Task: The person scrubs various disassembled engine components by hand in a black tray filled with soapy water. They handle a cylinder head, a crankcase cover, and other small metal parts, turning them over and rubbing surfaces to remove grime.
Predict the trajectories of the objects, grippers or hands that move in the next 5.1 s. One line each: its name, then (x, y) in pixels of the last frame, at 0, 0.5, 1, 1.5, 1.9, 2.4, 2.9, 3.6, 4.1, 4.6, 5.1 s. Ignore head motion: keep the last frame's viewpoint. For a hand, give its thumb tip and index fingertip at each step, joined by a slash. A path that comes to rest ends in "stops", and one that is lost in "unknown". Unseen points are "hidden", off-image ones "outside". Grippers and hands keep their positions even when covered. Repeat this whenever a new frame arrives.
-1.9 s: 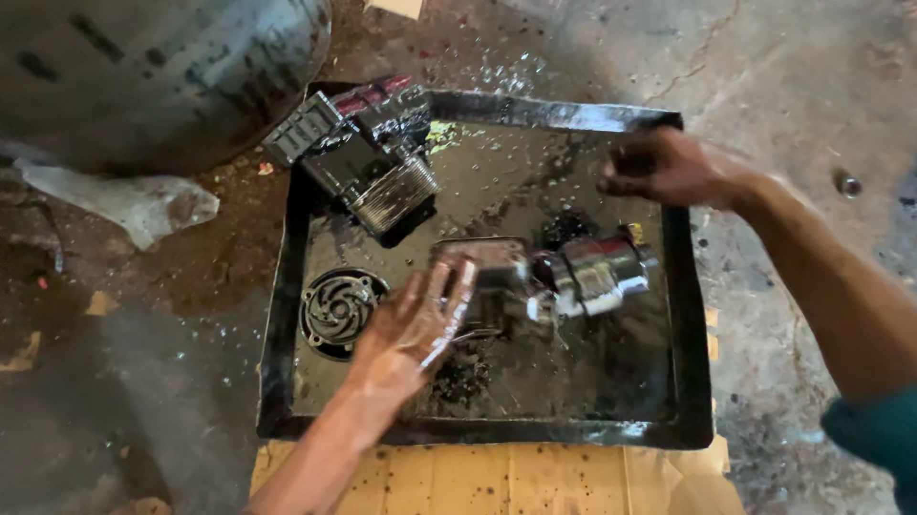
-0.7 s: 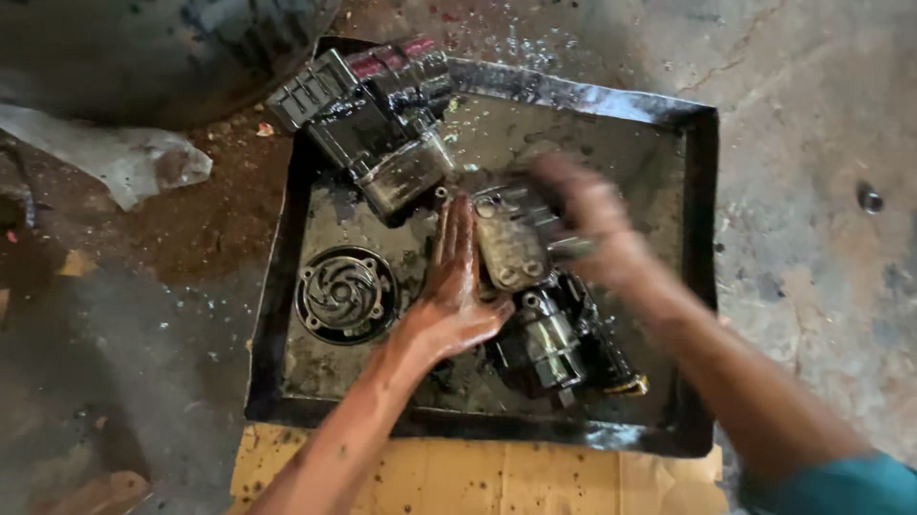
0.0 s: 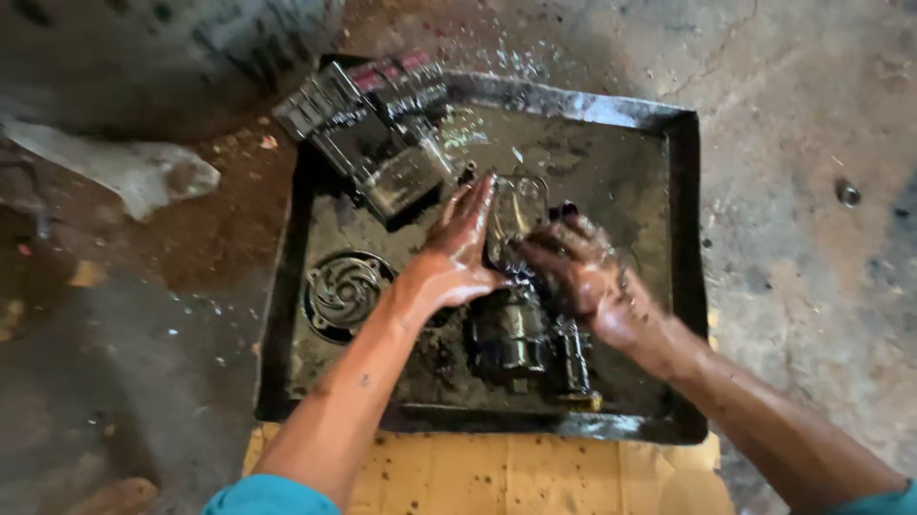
metal oil filter housing with cooler plate and yellow-capped tube: (521, 286) (522, 281) (531, 287) (525, 220) (513, 201) (501, 183) (507, 185) (509, 192) (511, 190) (521, 190) (522, 192)
small dark scrubbing pad: (527, 252) (524, 226) (525, 214) (605, 170) (587, 224) hidden hidden (487, 207) (508, 234) (488, 221) (488, 217)
left hand: (509, 288)/(484, 169) (499, 285)/(480, 191) (520, 281)/(483, 222) (542, 300)/(481, 218) (520, 284)/(477, 214) (464, 223)/(441, 225) (447, 222)/(470, 226) (461, 217)/(478, 226) (474, 225)/(456, 215) (476, 262)/(461, 226) (484, 255)/(466, 222)
right hand: (555, 262)/(514, 228) (544, 244)/(516, 212) (543, 225)/(515, 183) (599, 154)/(595, 128) (588, 233)/(582, 188) (506, 271)/(490, 210) (480, 282)/(464, 239) (489, 223)/(480, 196) (527, 253)/(509, 216) (509, 242)/(483, 219) (513, 247)/(504, 199)

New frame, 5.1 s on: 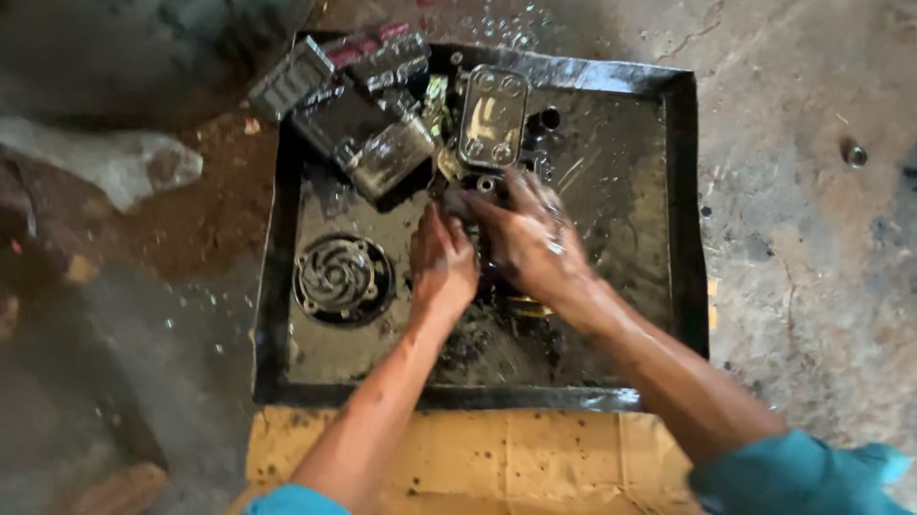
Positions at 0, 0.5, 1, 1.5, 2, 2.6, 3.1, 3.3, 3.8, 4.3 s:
metal oil filter housing with cooler plate and yellow-capped tube: (493, 175) (487, 174) (472, 197) (476, 198) (481, 212) (477, 217) (529, 191) (550, 176) (550, 176) (538, 194)
small dark scrubbing pad: (461, 203) (563, 135) (509, 100) (509, 130) (509, 170) (521, 207) (604, 149) (500, 220) (513, 199) (529, 172)
left hand: (465, 241)/(444, 208) (510, 246)/(452, 190) (511, 278)/(444, 234) (505, 217)/(446, 128) (485, 237)/(443, 147) (480, 229)/(442, 150) (540, 205)/(486, 140) (433, 193)/(426, 138) (464, 173)/(461, 92) (470, 179)/(469, 122)
right hand: (489, 233)/(477, 183) (576, 135)/(560, 107) (542, 158)/(493, 106) (547, 193)/(518, 142) (514, 190)/(525, 149) (526, 199)/(517, 173) (591, 144)/(594, 133) (514, 216)/(501, 209) (443, 244)/(431, 208) (539, 228)/(517, 173)

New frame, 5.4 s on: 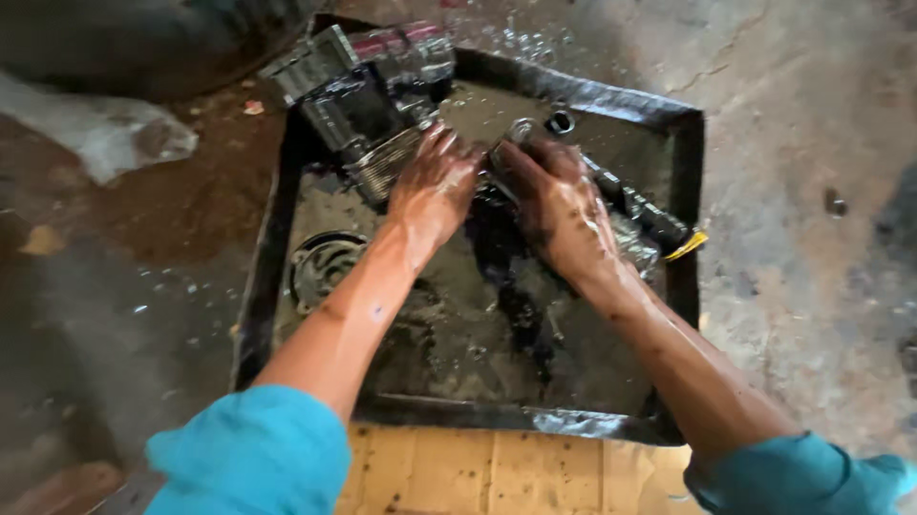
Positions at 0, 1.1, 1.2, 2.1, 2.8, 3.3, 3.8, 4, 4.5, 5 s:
metal oil filter housing with cooler plate and yellow-capped tube: (566, 193) (521, 214) (529, 214) (499, 171) (532, 159) (533, 161) (511, 174) (514, 171) (523, 165) (534, 165)
small dark scrubbing pad: (507, 160) (480, 179) (465, 182) (455, 173) (466, 187) (499, 193) (471, 206) (457, 206) (512, 269) hidden
left hand: (471, 177)/(478, 149) (457, 225)/(452, 183) (456, 226)/(446, 196) (419, 195)/(415, 202) (429, 168)/(422, 164) (443, 192)/(440, 195) (425, 180)/(428, 199) (429, 179)/(429, 192) (455, 197)/(432, 155) (471, 202)/(423, 159)
right hand: (542, 208)/(507, 149) (515, 202)/(488, 164) (507, 206)/(475, 179) (472, 190)/(426, 155) (479, 221)/(469, 197) (502, 200)/(489, 187) (480, 224)/(459, 206) (476, 200)/(466, 202) (534, 251)/(510, 236) (433, 271)/(426, 254)

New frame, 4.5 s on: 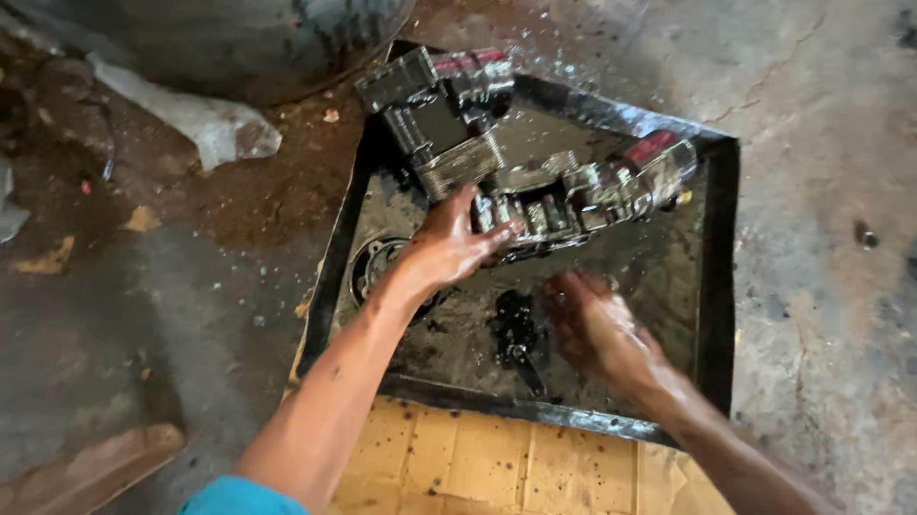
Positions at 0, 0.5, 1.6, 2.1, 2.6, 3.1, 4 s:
metal oil filter housing with cooler plate and yellow-capped tube: (576, 200) (585, 203) (594, 209) (584, 204) (588, 207) (586, 206) (582, 200)
small dark scrubbing pad: (552, 300) hidden (523, 224) (508, 214) (520, 221) (529, 216) (539, 212)
left hand: (500, 223)/(479, 178) (514, 228)/(469, 181) (486, 200)/(484, 195) (473, 208)/(479, 210) (478, 205)/(481, 203) (476, 210)/(480, 186) (469, 198)/(465, 189)
right hand: (576, 285)/(551, 267) (465, 290)/(460, 272) (547, 244)/(517, 220) (535, 228)/(515, 199) (537, 230)/(515, 195) (533, 243)/(511, 210) (539, 236)/(524, 205)

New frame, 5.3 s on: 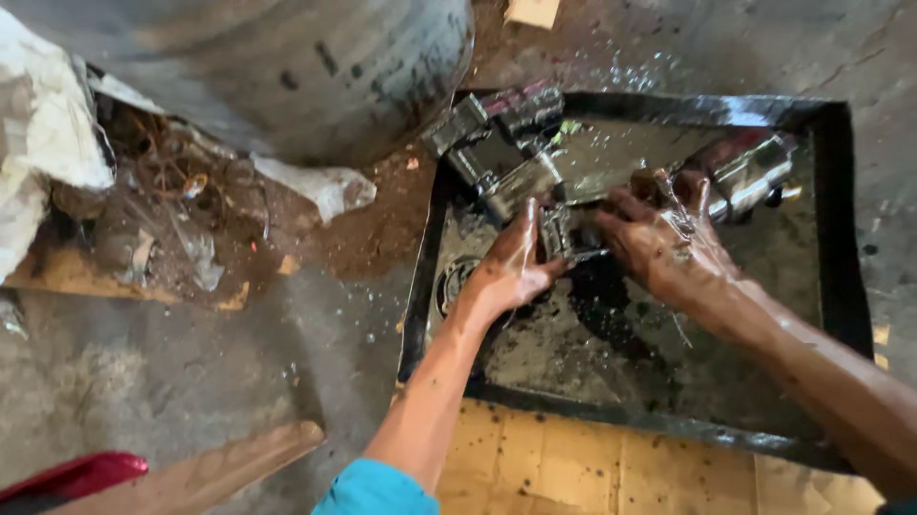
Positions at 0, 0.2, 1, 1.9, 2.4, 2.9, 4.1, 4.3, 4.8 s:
metal oil filter housing with cooler plate and yellow-capped tube: (659, 200) (672, 190) (671, 186) (689, 192) (678, 183) (669, 182) (676, 138) (676, 138) (681, 145)
small dark scrubbing pad: (599, 222) (607, 211) (613, 183) (631, 190) (640, 194) (638, 209) hidden hidden (710, 134)
left hand: (568, 262)/(530, 185) (570, 248)/(543, 174) (574, 230)/(544, 161) (583, 221)/(590, 184) (581, 232)/(556, 161) (585, 219)/(562, 148) (576, 218)/(580, 200) (592, 175)/(587, 131) (633, 176)/(632, 125)
right hand: (624, 240)/(591, 217) (620, 230)/(596, 213) (618, 197)/(587, 184) (583, 218)/(565, 204) (669, 229)/(625, 208) (658, 240)/(633, 202) (570, 263)/(554, 238) (620, 281)/(592, 263) (734, 151)/(713, 120)

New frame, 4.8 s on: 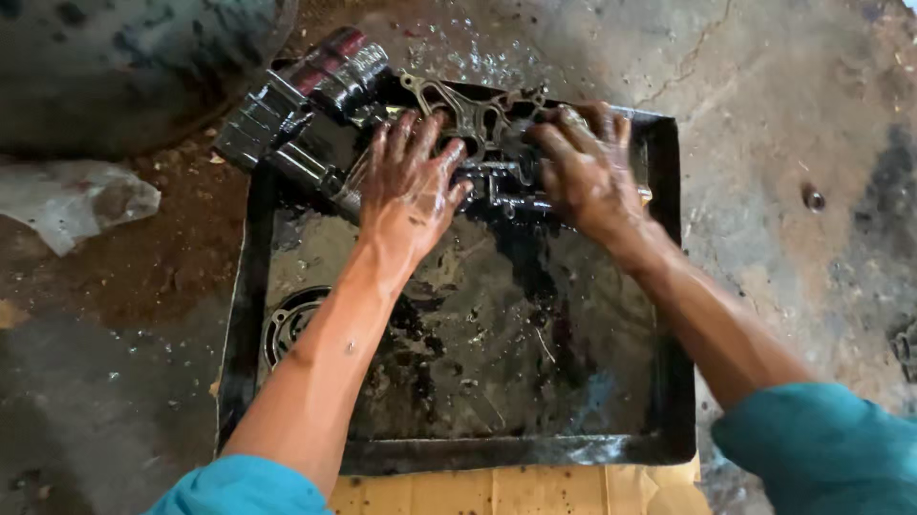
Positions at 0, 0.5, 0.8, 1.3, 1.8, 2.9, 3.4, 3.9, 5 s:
metal oil filter housing with cooler plate and yellow-capped tube: (509, 150) (522, 164) (509, 176) (515, 171) (511, 170) (508, 168) (511, 163) (508, 156) (510, 174)
small dark scrubbing pad: (533, 140) (609, 119) (558, 140) (554, 168) (575, 144) (569, 122) (574, 132) (575, 140) (550, 120)
left hand: (470, 181)/(464, 129) (474, 192)/(476, 171) (471, 208)/(479, 190) (475, 200)/(462, 167) (482, 202)/(468, 187) (488, 206)/(463, 184) (482, 208)/(462, 179) (483, 201)/(462, 174) (479, 200)/(465, 176)
right hand: (554, 157)/(534, 126) (601, 125)/(603, 111) (543, 159)/(543, 134) (568, 192)/(561, 162) (588, 163)/(589, 134) (566, 160)/(566, 110) (565, 181)/(569, 134) (560, 197)/(570, 150) (554, 150)/(554, 114)

